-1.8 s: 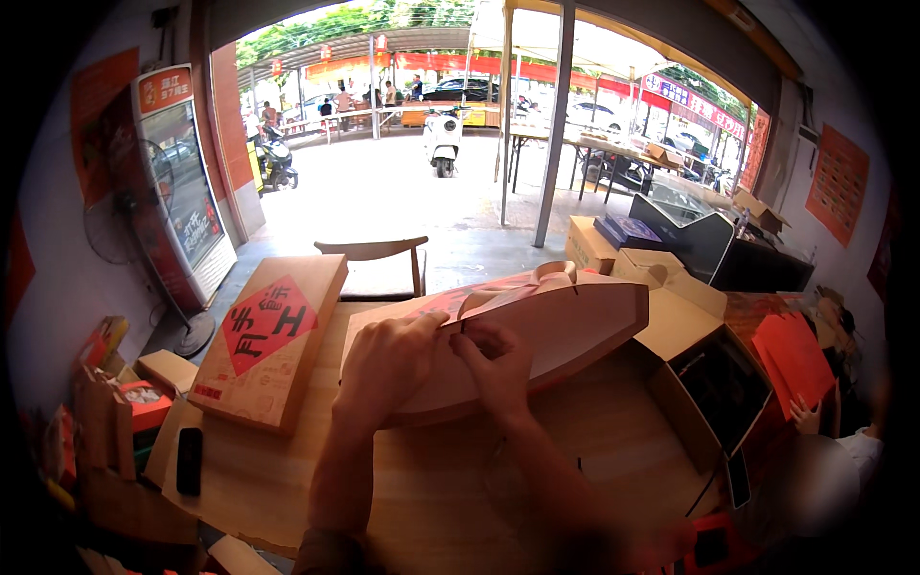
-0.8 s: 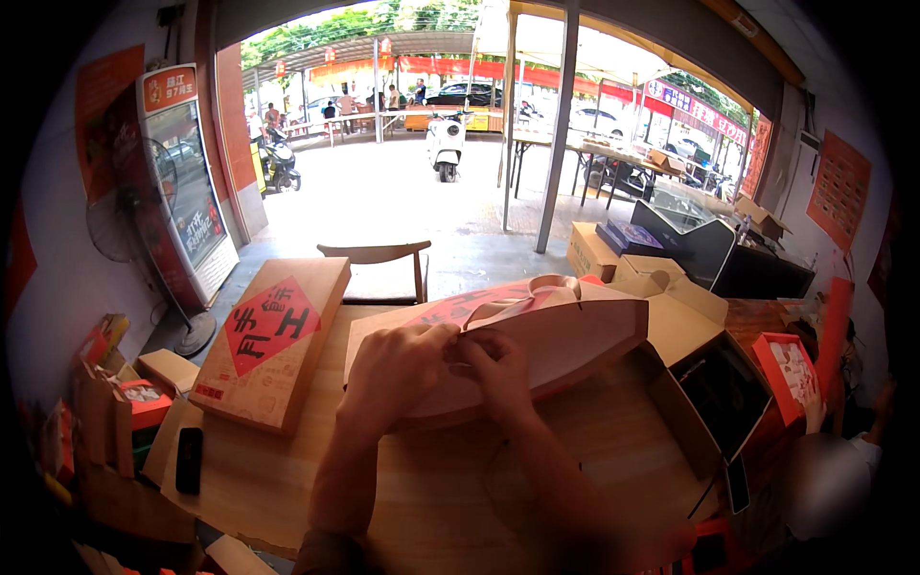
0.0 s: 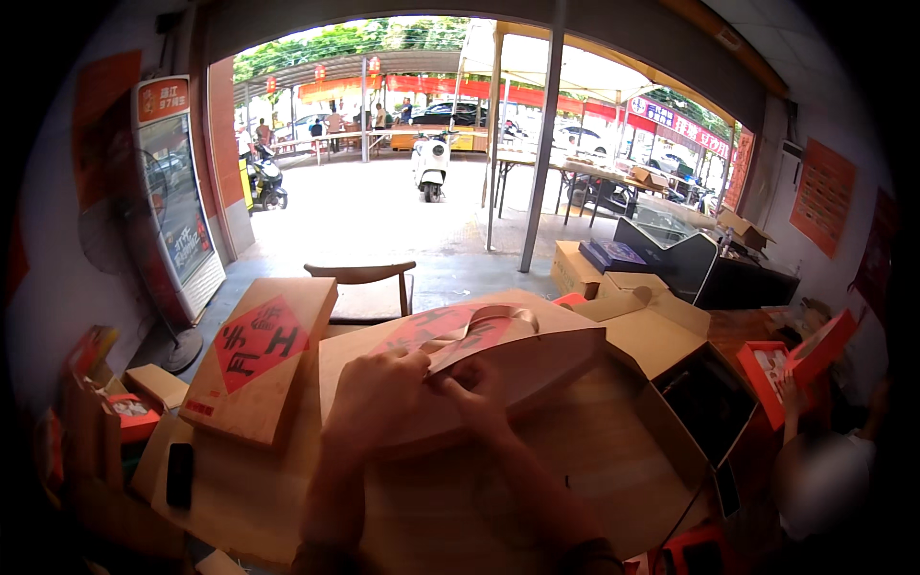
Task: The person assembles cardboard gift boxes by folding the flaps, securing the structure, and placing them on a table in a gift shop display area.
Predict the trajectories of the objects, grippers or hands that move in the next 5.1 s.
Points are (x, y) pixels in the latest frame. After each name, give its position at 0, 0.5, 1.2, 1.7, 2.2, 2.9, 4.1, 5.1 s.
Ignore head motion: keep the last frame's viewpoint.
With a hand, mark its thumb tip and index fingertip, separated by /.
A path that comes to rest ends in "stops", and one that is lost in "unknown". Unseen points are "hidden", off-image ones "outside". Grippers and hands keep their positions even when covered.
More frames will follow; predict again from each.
brown cardboard gift box with red label: (467, 365) (451, 363) (445, 372) (449, 373) (450, 373) (452, 373) (456, 374) (464, 372)
beige ribbon handle: (484, 323) (481, 323) (469, 313) (471, 315) (480, 324) (475, 326) (473, 325) (482, 328)
left hand: (419, 373)/(418, 368) (427, 371)/(416, 369) (405, 359)/(407, 361) (408, 361)/(410, 360) (415, 382)/(413, 384) (411, 389)/(412, 390) (413, 383)/(411, 385) (423, 408)/(424, 408)
right hand: (436, 378)/(439, 368) (471, 355)/(452, 364) (518, 335)/(507, 328) (515, 334)/(501, 344) (520, 340)/(508, 358) (521, 334)/(513, 346) (523, 332)/(514, 347) (533, 338)/(529, 346)

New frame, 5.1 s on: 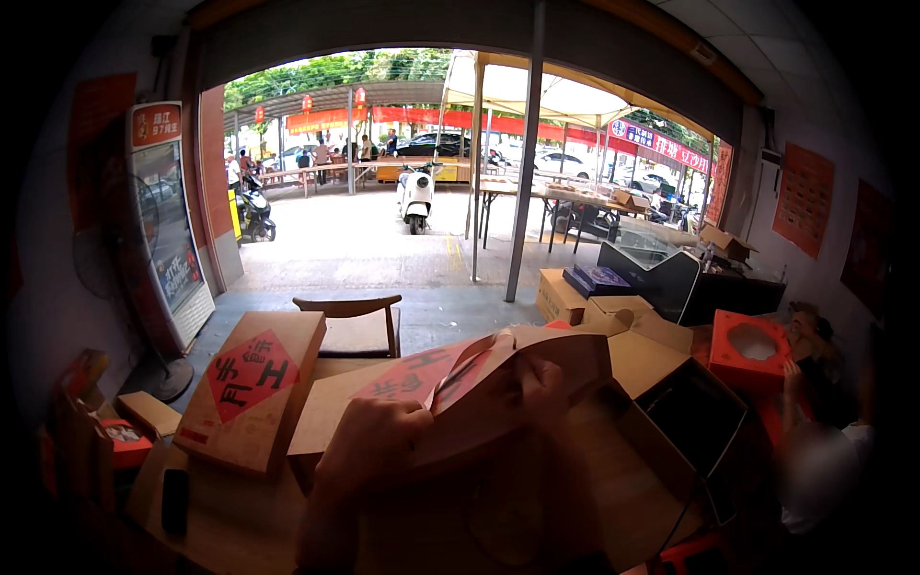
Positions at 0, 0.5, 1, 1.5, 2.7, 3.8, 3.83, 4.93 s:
brown cardboard gift box with red label: (453, 400) (446, 401) (450, 397) (437, 406) stops
beige ribbon handle: (467, 356) (462, 358) (466, 358) (480, 394) (513, 452) (468, 496) (462, 496) (245, 520)
beige ribbon handle: (479, 539) (479, 539) (479, 539) (479, 539) (479, 539) (546, 546) (548, 544) (254, 527)
left hand: (414, 433)/(414, 433) (402, 427)/(401, 429) (403, 429)/(403, 432) (412, 436)/(413, 437) (475, 444)/(448, 456) (498, 522)/(499, 519) (497, 524)/(499, 518) (216, 500)/(201, 469)
right hand: (517, 364)/(514, 372) (513, 363)/(505, 369) (513, 363)/(514, 370) (518, 405)/(544, 414) (539, 411)/(551, 420) (557, 536)/(568, 492) (560, 534)/(569, 493) (549, 480)/(533, 470)

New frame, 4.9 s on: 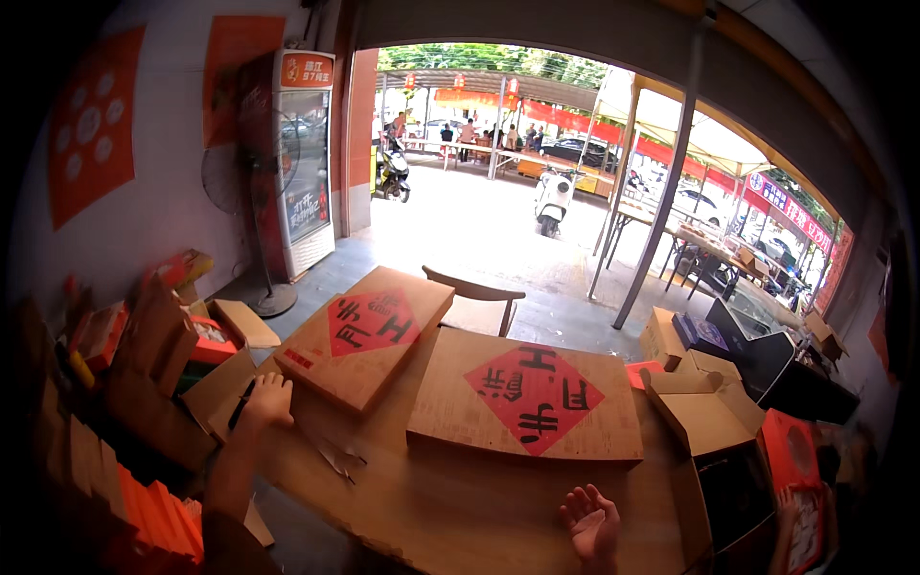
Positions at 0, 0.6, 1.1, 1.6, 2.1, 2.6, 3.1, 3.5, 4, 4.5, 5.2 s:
brown cardboard gift box with red label: (529, 398) (535, 401) (539, 422) (535, 415) (546, 460) (533, 450) (552, 443) (551, 457) (552, 457) (559, 475) (569, 473)
beige ribbon handle: (316, 443) (339, 471) stops
beige ribbon handle: (319, 451) (340, 479) stops
left hand: (292, 417)/(290, 387) (420, 454)/(406, 405) (392, 449)/(379, 413) (400, 452)/(369, 384) (408, 434)/(402, 388) (411, 415)/(396, 399) (428, 407)/(434, 391) (430, 361)/(437, 352) (408, 377)/(432, 355) (440, 394)/(476, 345) (436, 417)/(473, 365)
right hand: (598, 499)/(589, 486) (561, 438)/(562, 435) (596, 472)/(600, 445) (576, 494)/(570, 480) (624, 478)/(654, 445) (594, 452)/(626, 440) (599, 462)/(632, 451) (608, 446)/(645, 406) (606, 467)/(647, 431) (617, 480)/(657, 440) (690, 491)/(722, 469)

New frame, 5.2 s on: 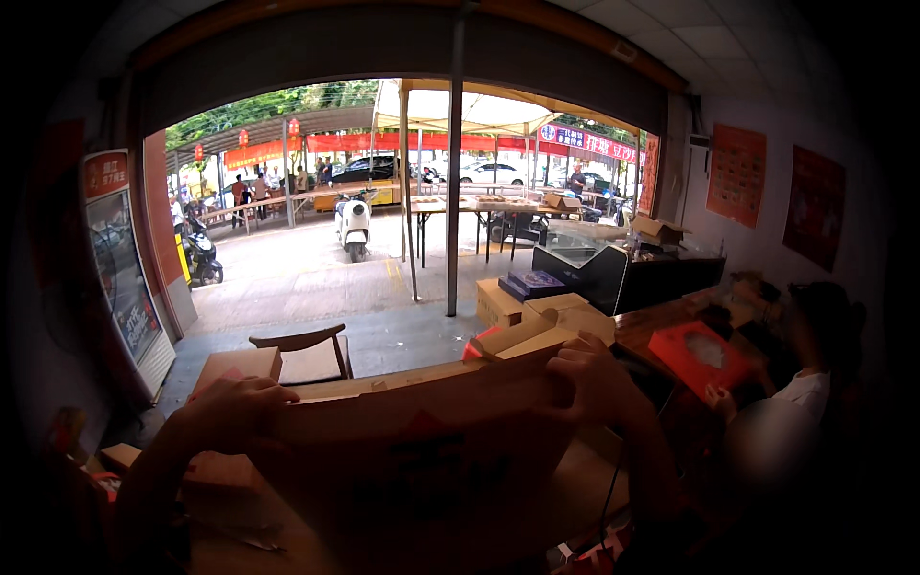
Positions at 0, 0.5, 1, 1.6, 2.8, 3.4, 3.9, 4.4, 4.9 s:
brown cardboard gift box with red label: (424, 453) (422, 450) (415, 456) (411, 426) (419, 475) (408, 473) (413, 483) stops
left hand: (285, 456)/(292, 402) (279, 459)/(287, 412) (274, 438)/(287, 420) (265, 380)/(267, 373) (298, 533)/(306, 519) (295, 519)/(292, 499) (302, 534)/(302, 507) (288, 526)/(287, 504) (220, 531)/(217, 528)
right hand: (540, 414)/(560, 383) (547, 412)/(573, 388) (560, 424)/(579, 399) (575, 389)/(579, 387) (563, 549)/(583, 547) (506, 491)/(507, 455) (489, 503)/(492, 469) stops

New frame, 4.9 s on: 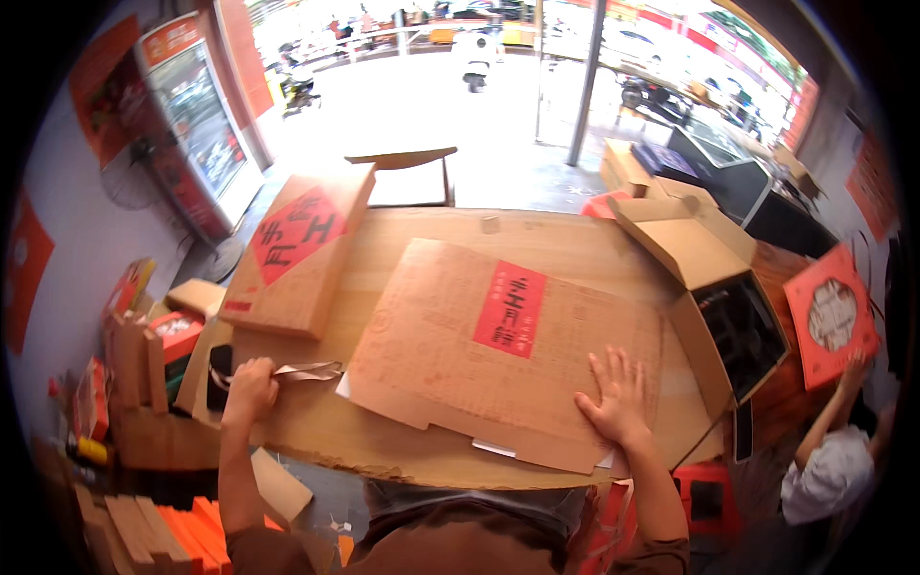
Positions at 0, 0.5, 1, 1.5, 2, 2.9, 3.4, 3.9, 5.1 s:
brown cardboard gift box with red label: (503, 356) (523, 362) (518, 362) (514, 364) (541, 354) (721, 304) (723, 288) stops
brown cardboard gift box with red label: (299, 247) (299, 247) (299, 247) (299, 247) (299, 247) (299, 247) (299, 247) (297, 245) (453, 308)
beige ribbon handle: (299, 371) (548, 389) (745, 341) stops
beige ribbon handle: (302, 375) (554, 400) (747, 356) stops
left hand: (269, 376)/(267, 372) (489, 349)/(487, 341) (429, 354)/(429, 304) (374, 347)/(365, 308) (343, 315)/(345, 261) (622, 283)/(628, 257) (372, 382)/(368, 351) (256, 285)/(225, 268) (356, 331)/(353, 315)
right hand: (579, 398)/(596, 356) (564, 401)/(587, 361) (610, 420)/(638, 392) (613, 425)/(654, 395) (655, 434)/(701, 387) (749, 390)/(774, 388) (769, 400)/(789, 390) (600, 399)/(619, 357) (505, 380)/(527, 350)

